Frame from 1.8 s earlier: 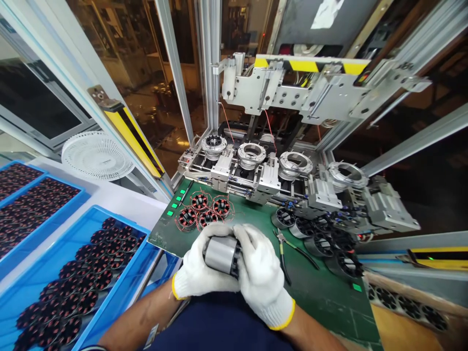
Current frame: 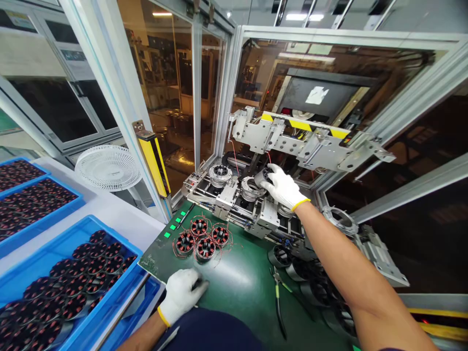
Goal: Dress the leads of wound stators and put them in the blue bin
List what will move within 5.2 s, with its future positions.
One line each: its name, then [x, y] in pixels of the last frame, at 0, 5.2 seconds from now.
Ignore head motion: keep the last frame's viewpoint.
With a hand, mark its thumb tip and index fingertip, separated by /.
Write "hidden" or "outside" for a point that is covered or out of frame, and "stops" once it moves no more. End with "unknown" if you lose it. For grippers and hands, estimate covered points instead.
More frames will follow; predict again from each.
steel stator core: [263, 178] [255, 186]
left hand: [202, 281]/[199, 283] outside/[252, 269]
right hand: [263, 182]/[265, 180] [264, 344]/[287, 311]

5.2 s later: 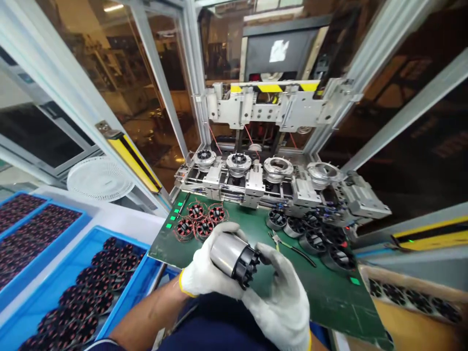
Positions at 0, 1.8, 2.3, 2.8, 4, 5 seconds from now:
steel stator core: [229, 254] hidden [261, 250] [251, 252] [232, 238] [231, 237]
black plastic end cap: hidden hidden hidden [272, 268] [248, 240] [247, 238]

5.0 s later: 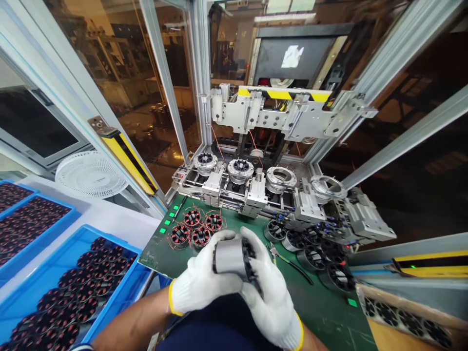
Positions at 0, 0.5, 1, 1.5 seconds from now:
steel stator core: [230, 257] [239, 255] [249, 222] [288, 166]
left hand: [232, 283]/[227, 232] [236, 270]/[238, 236] unknown
right hand: [244, 285]/[241, 243] [247, 258]/[244, 226] [258, 225]/[250, 204] [287, 171]/[286, 169]

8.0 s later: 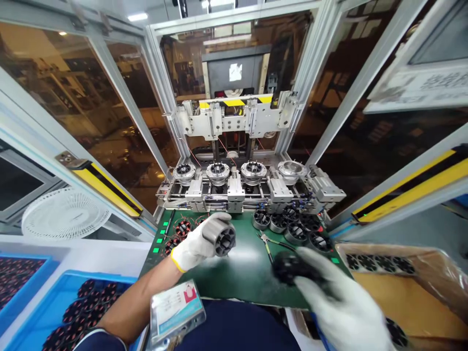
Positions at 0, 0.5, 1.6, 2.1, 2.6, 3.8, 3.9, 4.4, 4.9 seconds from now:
steel stator core: [220, 237] [217, 249] [222, 251] [217, 254] [178, 237] [233, 247] [237, 248] [228, 249] [225, 240]
black plastic end cap: [290, 267] [231, 257] [223, 260] hidden hidden hidden hidden hidden hidden
black plastic end cap: hidden hidden hidden hidden outside [236, 233] [241, 234] hidden hidden
left hand: [215, 253]/[228, 218] [228, 281]/[225, 230] [217, 261]/[219, 234] [209, 263]/[220, 234] [177, 240]/[178, 217] [222, 234]/[235, 231] [234, 245]/[237, 232] [221, 237]/[233, 243] [224, 267]/[196, 222]
right hand: [305, 277]/[304, 253] [241, 253]/[229, 234] unknown

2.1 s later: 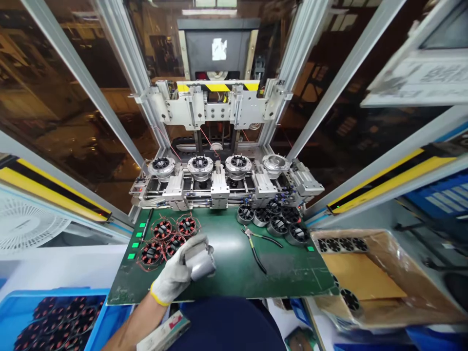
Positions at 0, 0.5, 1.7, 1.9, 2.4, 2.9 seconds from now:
steel stator core: [200, 261] [153, 246] [217, 254] [221, 255] [211, 255] [207, 245]
black plastic end cap: hidden [427, 289] [220, 238] [225, 238] hidden hidden
left hand: [190, 275]/[203, 236] [151, 252]/[154, 221] [204, 241]/[219, 235] [217, 253]/[221, 235] [204, 243]/[217, 245] [206, 280]/[172, 231]

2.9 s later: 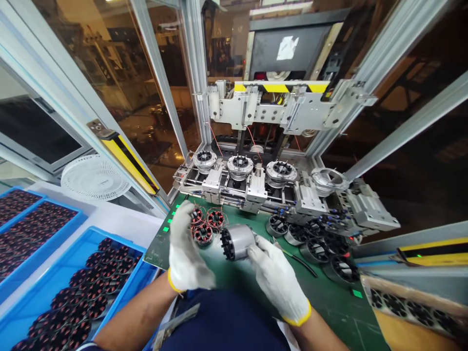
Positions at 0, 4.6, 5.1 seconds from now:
steel stator core: [239, 243] [334, 176] [334, 176]
right hand: [244, 246]/[234, 228] [355, 286]/[368, 289] [352, 287]/[370, 290]

